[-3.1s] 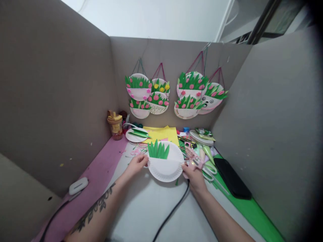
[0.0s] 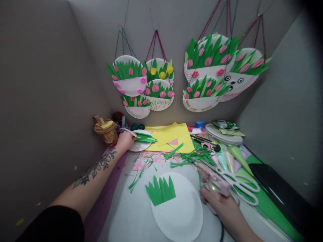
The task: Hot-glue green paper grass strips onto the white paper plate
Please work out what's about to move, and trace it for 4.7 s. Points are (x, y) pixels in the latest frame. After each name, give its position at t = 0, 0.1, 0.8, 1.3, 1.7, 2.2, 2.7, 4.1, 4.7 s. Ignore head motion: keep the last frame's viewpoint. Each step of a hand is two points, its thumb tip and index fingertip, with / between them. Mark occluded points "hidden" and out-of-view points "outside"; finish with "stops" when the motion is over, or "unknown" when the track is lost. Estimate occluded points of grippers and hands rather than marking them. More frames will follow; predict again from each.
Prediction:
pink hot glue gun: (215, 182) (215, 182) (214, 181) (214, 182) (214, 182) (214, 182) (214, 181) (193, 179) (197, 177)
green paper grass strip: hidden hidden hidden hidden hidden hidden hidden (174, 203) (177, 197)
left hand: (135, 137)/(135, 138) (134, 137)/(135, 138) (138, 141)/(137, 142) (137, 141)/(139, 141) (140, 141)/(140, 141) (139, 144)/(139, 143) (139, 143)/(138, 145) (177, 203)/(171, 211) (174, 206)/(173, 213)
right hand: (202, 190)/(204, 197) (201, 190)/(203, 196) (202, 189)/(204, 198) (202, 189)/(205, 198) (202, 189)/(205, 198) (202, 189)/(205, 198) (201, 190)/(203, 195) (181, 193)/(179, 194) (182, 189)/(181, 184)

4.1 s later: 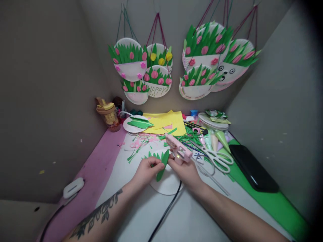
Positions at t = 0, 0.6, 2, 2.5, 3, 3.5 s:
pink hot glue gun: (179, 149) (182, 147) (189, 159) (183, 172) (181, 173) (181, 176)
green paper grass strip: (163, 165) (165, 161) (164, 155) (156, 161) stops
left hand: (165, 164)/(160, 171) (162, 166)/(162, 171) (164, 149)/(160, 154) (161, 151)/(159, 153) stops
right hand: (169, 159)/(167, 160) (170, 155)/(170, 153) (177, 166)/(176, 164) (173, 181)/(172, 177) (172, 182)/(174, 181) (171, 185)/(173, 184)

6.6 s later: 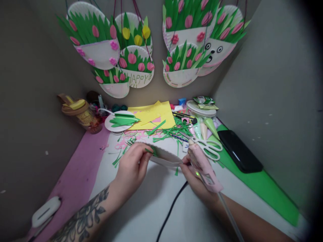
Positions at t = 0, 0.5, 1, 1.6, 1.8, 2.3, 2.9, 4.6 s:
white paper plate with green grass: (161, 156) (162, 154) (161, 152) (160, 152) (161, 150) (160, 162) (159, 162) (154, 170)
pink hot glue gun: (204, 167) (204, 163) (202, 164) (202, 164) (202, 157) (189, 146) (187, 147) (185, 154)
green paper grass strip: (151, 151) (155, 149) (157, 147) (159, 145) (161, 144) (159, 151) (158, 152) hidden
left hand: (148, 151)/(152, 154) (152, 152)/(154, 155) (155, 153)/(156, 155) (156, 151)/(153, 156) (155, 152)/(153, 155) (159, 174)/(157, 167) (159, 169)/(156, 164) (149, 149)/(141, 154)
right hand: (182, 163)/(183, 160) (182, 161)/(184, 159) (180, 162)/(183, 158) (179, 163)/(182, 159) (181, 159)/(185, 152) (176, 156)/(180, 151) (176, 158)/(177, 154) (173, 163)/(172, 157)

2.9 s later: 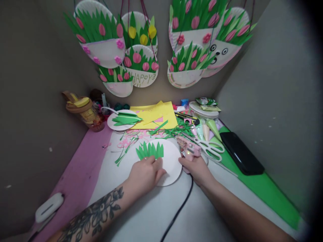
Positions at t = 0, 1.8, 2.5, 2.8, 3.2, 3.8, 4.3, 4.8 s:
white paper plate with green grass: (162, 161) (158, 169) stops
pink hot glue gun: (189, 148) (187, 154) (183, 161) (181, 169) (178, 173) (178, 174) (177, 178) (175, 179)
green paper grass strip: hidden (146, 148) (145, 147) (147, 155) (150, 160) (150, 160) (145, 155) (141, 153)
left hand: (161, 169)/(159, 164) (153, 149)/(144, 153) (148, 150)/(144, 147) (150, 155)/(149, 154) (154, 160)/(152, 160) (154, 160)/(153, 160) (149, 155)/(148, 154) (144, 152)/(143, 150)
right hand: (178, 158)/(179, 155) (175, 163)/(175, 157) (173, 170)/(172, 158) (172, 178)/(166, 164) (170, 183)/(171, 179) (170, 184)/(174, 182) (170, 187)/(172, 185) (169, 189)/(172, 187)

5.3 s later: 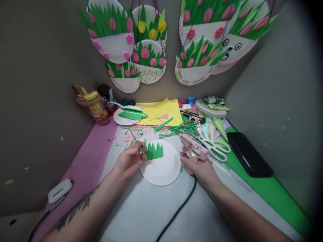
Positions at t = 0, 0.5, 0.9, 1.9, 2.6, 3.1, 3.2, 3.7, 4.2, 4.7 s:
white paper plate with green grass: (161, 162) (161, 162) (164, 152) (163, 155) (165, 155) (164, 155) (164, 155) (164, 152) (161, 167) (157, 168)
pink hot glue gun: (194, 148) (194, 148) (208, 164) (201, 175) (203, 175) (202, 174) (201, 173) (203, 168) (191, 148) (184, 148)
green paper grass strip: (138, 144) (141, 147) (139, 162) (161, 152) (165, 153) (166, 153) (166, 153) (168, 150) (164, 155) (162, 156)
left hand: (142, 146)/(140, 145) (145, 150)/(143, 149) (149, 158)/(145, 159) (159, 154)/(161, 156) (161, 155)/(162, 156) (162, 155)/(162, 157) (162, 155)/(162, 156) (162, 154)/(160, 157) (166, 179)/(167, 175) (169, 193)/(162, 170)
right hand: (181, 157)/(183, 150) (181, 157)/(183, 153) (187, 161)/(190, 157) (186, 166)/(183, 161) (190, 164)/(185, 155) (187, 163)/(185, 159) (187, 163)/(186, 160) (185, 163)/(188, 156) (179, 159)/(180, 154) (177, 159)/(177, 160)

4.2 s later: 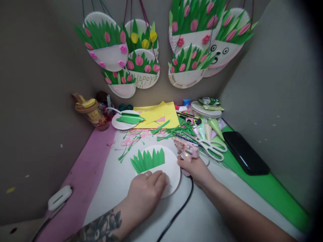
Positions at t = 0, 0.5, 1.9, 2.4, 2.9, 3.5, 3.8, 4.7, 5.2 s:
white paper plate with green grass: (159, 169) (156, 171) (161, 160) (161, 165) (161, 165) (159, 162) (160, 163) (154, 158) (154, 158)
pink hot glue gun: (187, 149) (181, 150) (192, 148) (190, 149) (189, 150) (188, 147) (188, 147) (188, 151) (197, 147)
green paper grass strip: (162, 157) (160, 159) (168, 149) (166, 152) (166, 152) (165, 152) (165, 152) hidden hidden
green paper grass strip: hidden hidden hidden hidden hidden (134, 159) (134, 182) (163, 175) (155, 169)
green paper grass strip: hidden hidden hidden hidden hidden hidden hidden (169, 169) (182, 162)
left hand: (164, 181)/(164, 177) (168, 195)/(161, 173) (139, 152)/(137, 151) (126, 123)/(129, 123) (129, 122)/(129, 124) (138, 157)/(139, 156) (137, 173)/(143, 170) (175, 173)/(166, 163) (163, 162)/(156, 162)
right hand: (176, 160)/(177, 156) (175, 161)/(175, 161) (180, 156)/(183, 153) (180, 157)/(179, 153) (180, 158)/(179, 153) (178, 155)/(178, 149) (178, 156)/(180, 154) (173, 162)/(173, 157) (183, 157)/(187, 160)

